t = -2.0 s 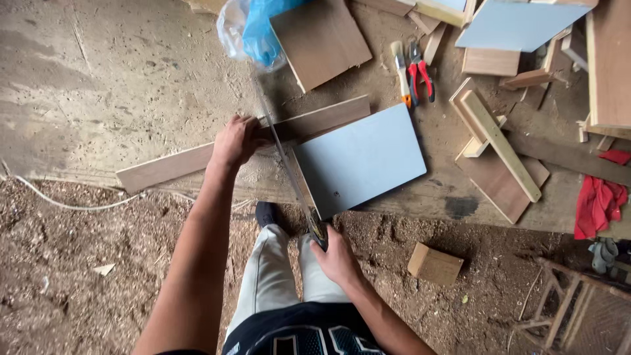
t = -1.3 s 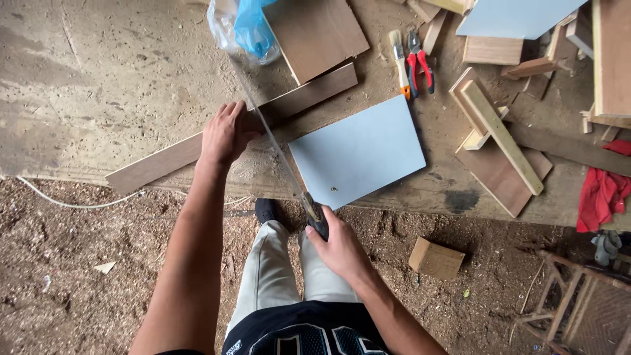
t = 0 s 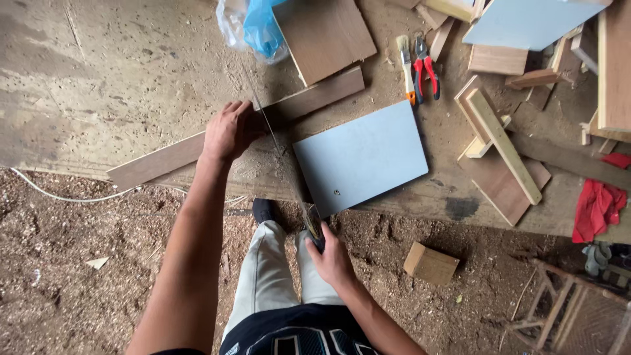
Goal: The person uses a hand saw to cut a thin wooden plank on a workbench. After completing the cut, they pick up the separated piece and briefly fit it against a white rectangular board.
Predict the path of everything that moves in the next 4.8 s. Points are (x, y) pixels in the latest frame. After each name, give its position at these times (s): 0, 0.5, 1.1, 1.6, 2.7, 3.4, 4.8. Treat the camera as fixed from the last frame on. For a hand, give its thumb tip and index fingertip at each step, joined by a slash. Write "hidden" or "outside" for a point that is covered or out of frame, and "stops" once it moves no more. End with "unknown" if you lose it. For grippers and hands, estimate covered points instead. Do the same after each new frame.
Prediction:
hand saw: (289, 172) (293, 189) (286, 170) (293, 189) (290, 182) (288, 173) (284, 169)
left hand: (261, 134)/(250, 103) (260, 131)/(251, 108) (260, 135)/(251, 110) (260, 137)/(250, 113) (264, 137)/(253, 108) (262, 139)/(252, 107) (262, 136)/(252, 118)

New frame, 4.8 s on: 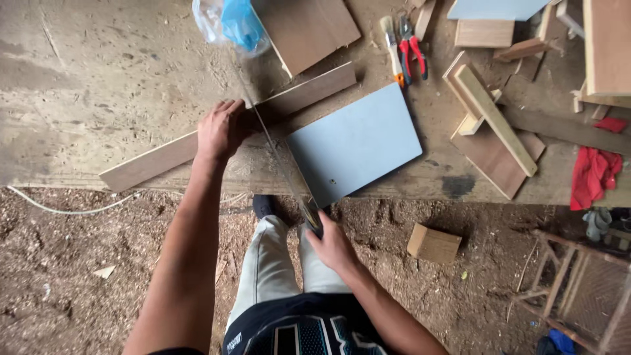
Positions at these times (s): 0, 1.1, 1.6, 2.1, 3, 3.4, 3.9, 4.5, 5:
hand saw: (280, 162) (291, 174) (284, 166) (277, 151) (283, 166) (287, 170) (294, 178) (288, 171) (293, 182)
left hand: (256, 130)/(243, 112) (254, 125)/(241, 112) (251, 130)/(240, 113) (251, 132)/(236, 112) (251, 130)/(236, 113) (249, 130)/(234, 107) (251, 128)/(235, 96) (252, 131)/(237, 110) (253, 129)/(240, 110)
right hand: (310, 235)/(317, 219) (319, 241)/(320, 224) (320, 239)/(321, 227) (310, 228)/(315, 215) (313, 233)/(316, 217) (319, 241)/(321, 227) (326, 245)/(332, 229) (321, 244)/(324, 227) (320, 252)/(323, 233)

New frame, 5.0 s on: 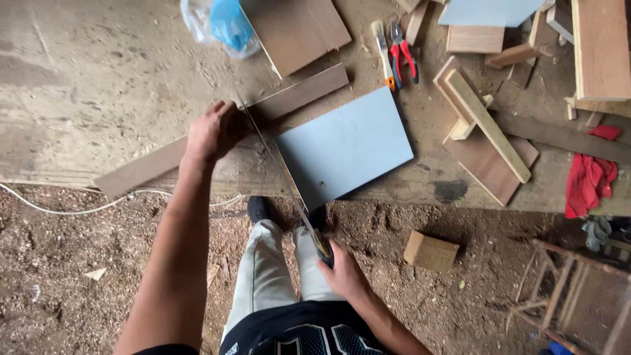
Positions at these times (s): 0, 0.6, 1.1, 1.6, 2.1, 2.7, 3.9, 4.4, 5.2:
hand saw: (287, 184) (284, 188) (280, 173) (280, 174) (284, 180) (292, 188) (330, 107) (328, 99) (320, 91)
left hand: (246, 132)/(234, 113) (239, 137)/(235, 115) (243, 135)/(234, 111) (243, 135)/(238, 109) (241, 127)/(238, 106) (242, 125)/(239, 103) (248, 145)/(240, 115) (254, 145)/(243, 117) (250, 147)/(242, 123)
right hand: (314, 254)/(318, 235) (320, 261)/(324, 245) (307, 238)/(314, 217) (306, 244)/(312, 226) (314, 252)/(319, 239) (321, 262)/(328, 243) (337, 165)/(355, 143) (341, 161)/(359, 131) (333, 161)/(350, 126)

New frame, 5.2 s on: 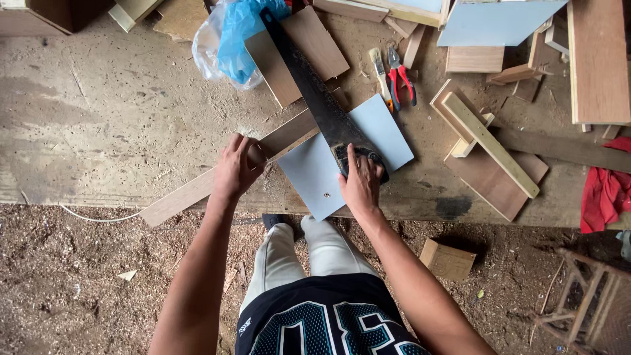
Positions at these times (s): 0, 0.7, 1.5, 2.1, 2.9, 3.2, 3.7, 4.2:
hand saw: (325, 111) (333, 117) (270, 148) (278, 158) (276, 157) (281, 165) (282, 171) (276, 161)
right hand: (339, 176)/(353, 142) (358, 171)/(368, 154) (308, 212)/(316, 192) (307, 215)/(317, 195) (306, 215)/(314, 196) (309, 218)/(319, 197) (309, 226)/(319, 206) (307, 222)/(318, 203)

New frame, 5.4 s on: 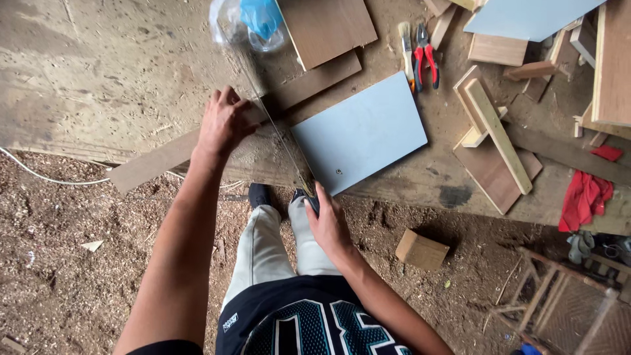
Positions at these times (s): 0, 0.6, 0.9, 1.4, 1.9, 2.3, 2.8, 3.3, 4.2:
hand saw: (281, 138) (284, 141) (287, 145) (288, 148) (288, 151) (282, 142) (275, 133) (272, 125) (273, 124)
right hand: (310, 209)/(321, 190) (310, 210)/(322, 190) (311, 211)/(322, 191) (312, 209)/(322, 189) (314, 210)/(323, 190) (313, 211)/(323, 191) (308, 196)/(317, 178) stops

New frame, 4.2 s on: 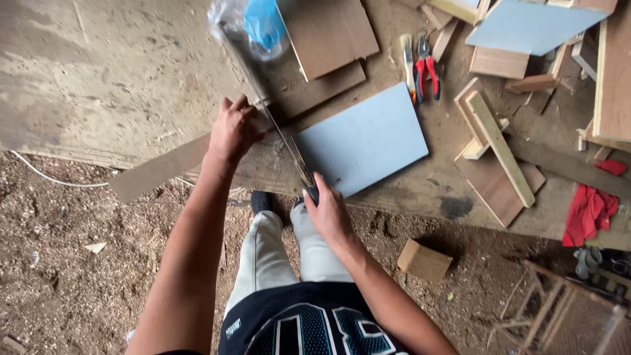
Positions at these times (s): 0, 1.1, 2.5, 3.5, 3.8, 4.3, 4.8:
hand saw: (277, 130) (278, 133) (352, 132) (409, 25) (414, 25) (453, 27) (450, 28)
long thin wooden plank: (242, 129) (242, 134) (260, 127) (348, 127) (348, 127) (348, 127) (314, 139)
blue and clear plastic bag: (249, 27) (249, 27) outside (306, 8) stops
left hand: (260, 141)/(257, 117) (263, 143)/(261, 122) (277, 134)/(270, 113) (426, 93)/(412, 72) (426, 102)/(415, 84) (309, 138)/(300, 124) (299, 144)/(290, 122)
right hand: (308, 199)/(318, 181) (305, 196)/(315, 179) (380, 197)/(376, 193) (446, 75)/(440, 78) (449, 60)/(446, 60) (481, 55)/(504, 40) (326, 124)/(315, 113)

